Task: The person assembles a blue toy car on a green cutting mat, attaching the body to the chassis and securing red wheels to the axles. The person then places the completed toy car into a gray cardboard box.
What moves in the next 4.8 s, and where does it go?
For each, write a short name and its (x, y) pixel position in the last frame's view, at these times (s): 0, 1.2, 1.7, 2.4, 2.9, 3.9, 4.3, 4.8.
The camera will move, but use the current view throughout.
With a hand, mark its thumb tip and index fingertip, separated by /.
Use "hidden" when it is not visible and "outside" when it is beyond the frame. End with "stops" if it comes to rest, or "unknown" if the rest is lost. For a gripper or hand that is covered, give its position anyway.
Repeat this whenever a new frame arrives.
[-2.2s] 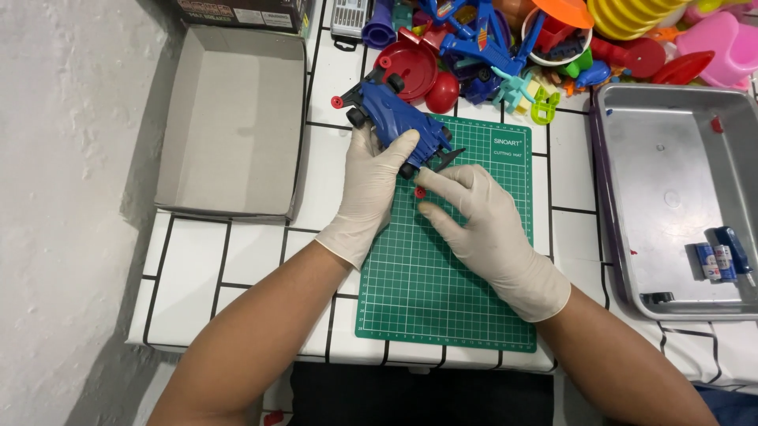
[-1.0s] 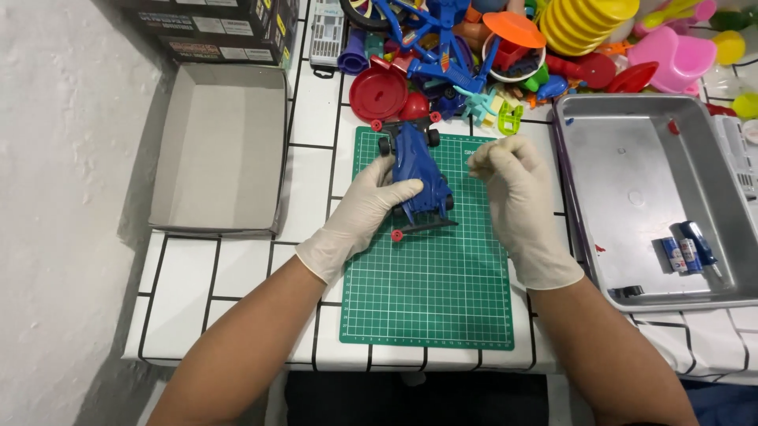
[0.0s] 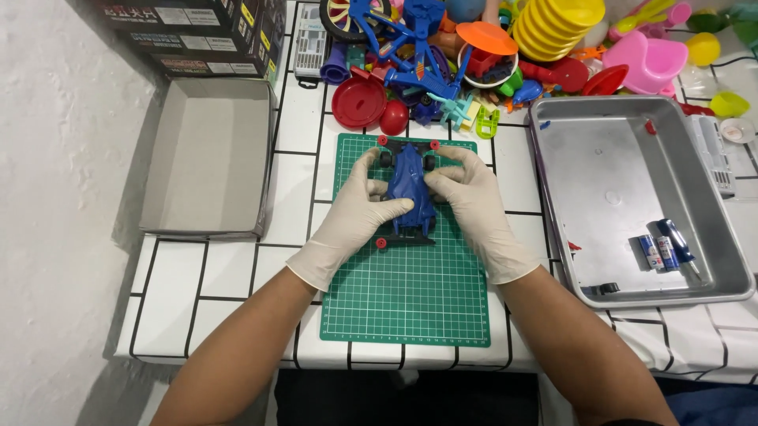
blue toy car: (409, 192) (412, 200) (417, 200) (420, 202) (420, 202) (413, 209) stops
small red roller wheel: hidden hidden (577, 244) (532, 176) (450, 157) (445, 200) (438, 251) (437, 250)
left hand: (417, 206)/(376, 155) (415, 203)/(384, 145) (418, 204)/(386, 143) (456, 185)/(461, 168) (449, 160)/(447, 155) (432, 174)/(437, 160) (434, 199)/(429, 188) (434, 199)/(427, 192)
right hand: (423, 179)/(438, 149) (587, 234)/(571, 239) (575, 243)/(569, 249) (539, 173)/(535, 172) (450, 157)/(454, 155) (442, 212)/(438, 189) (442, 255)/(429, 242) (440, 252)/(429, 240)

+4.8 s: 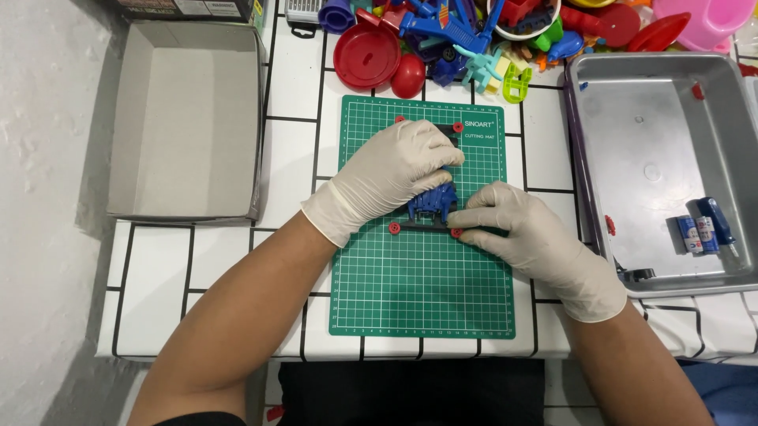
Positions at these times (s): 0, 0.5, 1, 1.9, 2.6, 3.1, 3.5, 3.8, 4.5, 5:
left hand: (455, 174)/(447, 166) (455, 173)/(446, 165) (456, 174)/(447, 165) (455, 174)/(447, 165) (455, 174)/(449, 164) (456, 174)/(448, 165) (456, 175)/(448, 165) (455, 173)/(449, 164) (455, 174)/(445, 166) (447, 161)/(457, 159)
right hand: (459, 234)/(447, 221) (471, 248)/(476, 238) (463, 249)/(463, 229) (463, 248)/(460, 227) (461, 242)/(456, 224) (457, 241)/(456, 229) (460, 246)/(460, 227) (461, 249)/(477, 236) (420, 244)/(408, 220) (396, 241)/(387, 229)

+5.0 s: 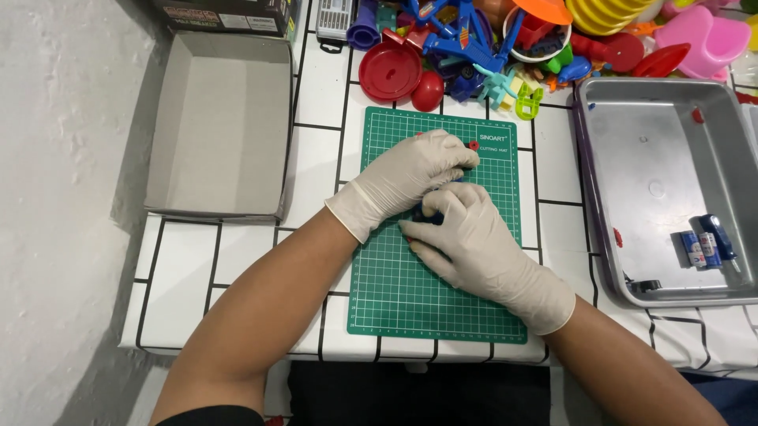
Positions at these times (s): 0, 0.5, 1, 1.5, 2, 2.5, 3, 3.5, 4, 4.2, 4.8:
left hand: (465, 170)/(474, 169) (462, 172)/(474, 165) (414, 117)/(421, 113) (426, 143)/(431, 129) (424, 145)/(429, 134) (419, 142)/(432, 132) (421, 144)/(433, 129) (421, 145)/(433, 131) (418, 141)/(437, 129) (414, 142)/(436, 128) (407, 140)/(425, 134)
right hand: (414, 244)/(407, 232) (409, 241)/(408, 231) (512, 156)/(498, 133) (475, 149)/(470, 132) (475, 151)/(465, 138) (473, 150)/(467, 138) (476, 150)/(468, 136) (481, 149)/(473, 135) (490, 152)/(477, 138) (494, 154)/(478, 146) (499, 154)/(477, 138)

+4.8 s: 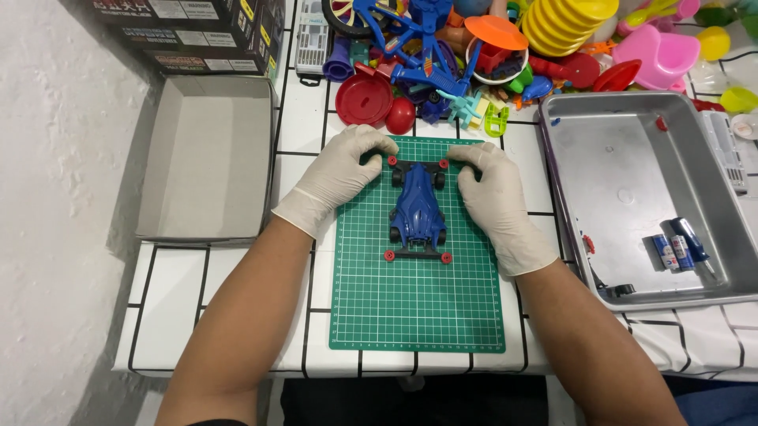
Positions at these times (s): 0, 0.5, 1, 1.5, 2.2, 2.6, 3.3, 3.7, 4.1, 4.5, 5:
left hand: (380, 161)/(396, 155) (389, 164)/(395, 156) (389, 173)/(391, 161) (390, 174)/(394, 160) (390, 169)/(391, 167) (391, 166)/(391, 169) (391, 173)/(389, 172) (390, 172)/(390, 171) (388, 161)/(397, 158) (400, 159)/(400, 152) (400, 171)/(399, 108)
right hand: (468, 170)/(446, 156) (467, 171)/(448, 165) (469, 169)/(452, 152) (463, 170)/(447, 152) (463, 170)/(447, 152) (463, 170)/(447, 151) (464, 168)/(448, 152) (468, 169)/(451, 145) (458, 162)/(481, 116) (453, 164)/(513, 115) (675, 192)/(677, 145)

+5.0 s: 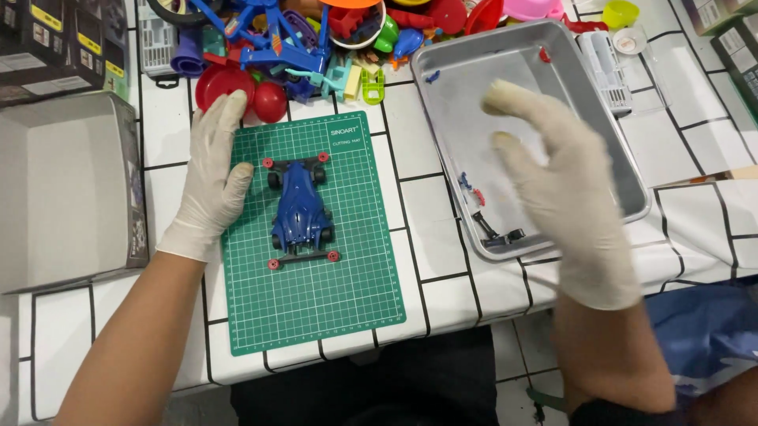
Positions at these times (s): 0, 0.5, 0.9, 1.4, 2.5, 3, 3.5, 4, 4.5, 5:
blue toy car: (300, 209) (300, 209) (300, 209) (300, 209) (300, 209) (300, 209) (297, 211) (282, 207) (122, 179) (77, 173)
small red roller wheel: (333, 256) (333, 256) (333, 256) (333, 256) (333, 256) (333, 256) (332, 256) (317, 256) (175, 231) (118, 215)
black wheel with axle: (515, 235) (518, 231) (569, 177) (530, 215) stops
left hand: (242, 168)/(239, 98) (253, 165)/(246, 96) (255, 163)/(250, 99) (255, 160)/(255, 107) (234, 145)/(230, 112) (264, 239)/(266, 224) (278, 243)/(275, 220) (257, 232)/(259, 215) (86, 211)/(93, 194) (49, 194)/(49, 191)
right hand: (499, 139)/(489, 89) (523, 223)/(509, 233) (588, 166)/(568, 173) (553, 182)/(536, 174) (468, 195)/(466, 169) (315, 250)/(305, 206) (308, 253)/(300, 208) (294, 249)/(284, 208) (147, 216)/(126, 174) (96, 197)/(81, 168)

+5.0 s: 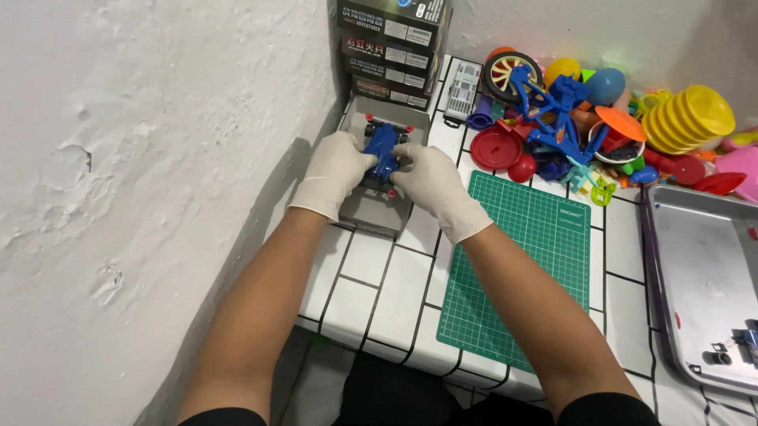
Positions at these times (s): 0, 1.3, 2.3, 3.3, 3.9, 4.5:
blue toy car: (383, 154) (390, 180) (498, 306) (588, 225) outside outside
small red roller wheel: (391, 193) (406, 218) (519, 356) (607, 289) outside outside
gray cardboard box: (379, 169) (388, 181) (499, 313) (588, 231) outside outside
left hand: (371, 160)/(364, 157) (337, 176)/(338, 180) (452, 335)/(445, 315) (527, 228)/(521, 219) outside outside
right hand: (394, 176)/(391, 153) (429, 203)/(428, 204) (558, 336)/(548, 352) (653, 256)/(653, 274) outside outside

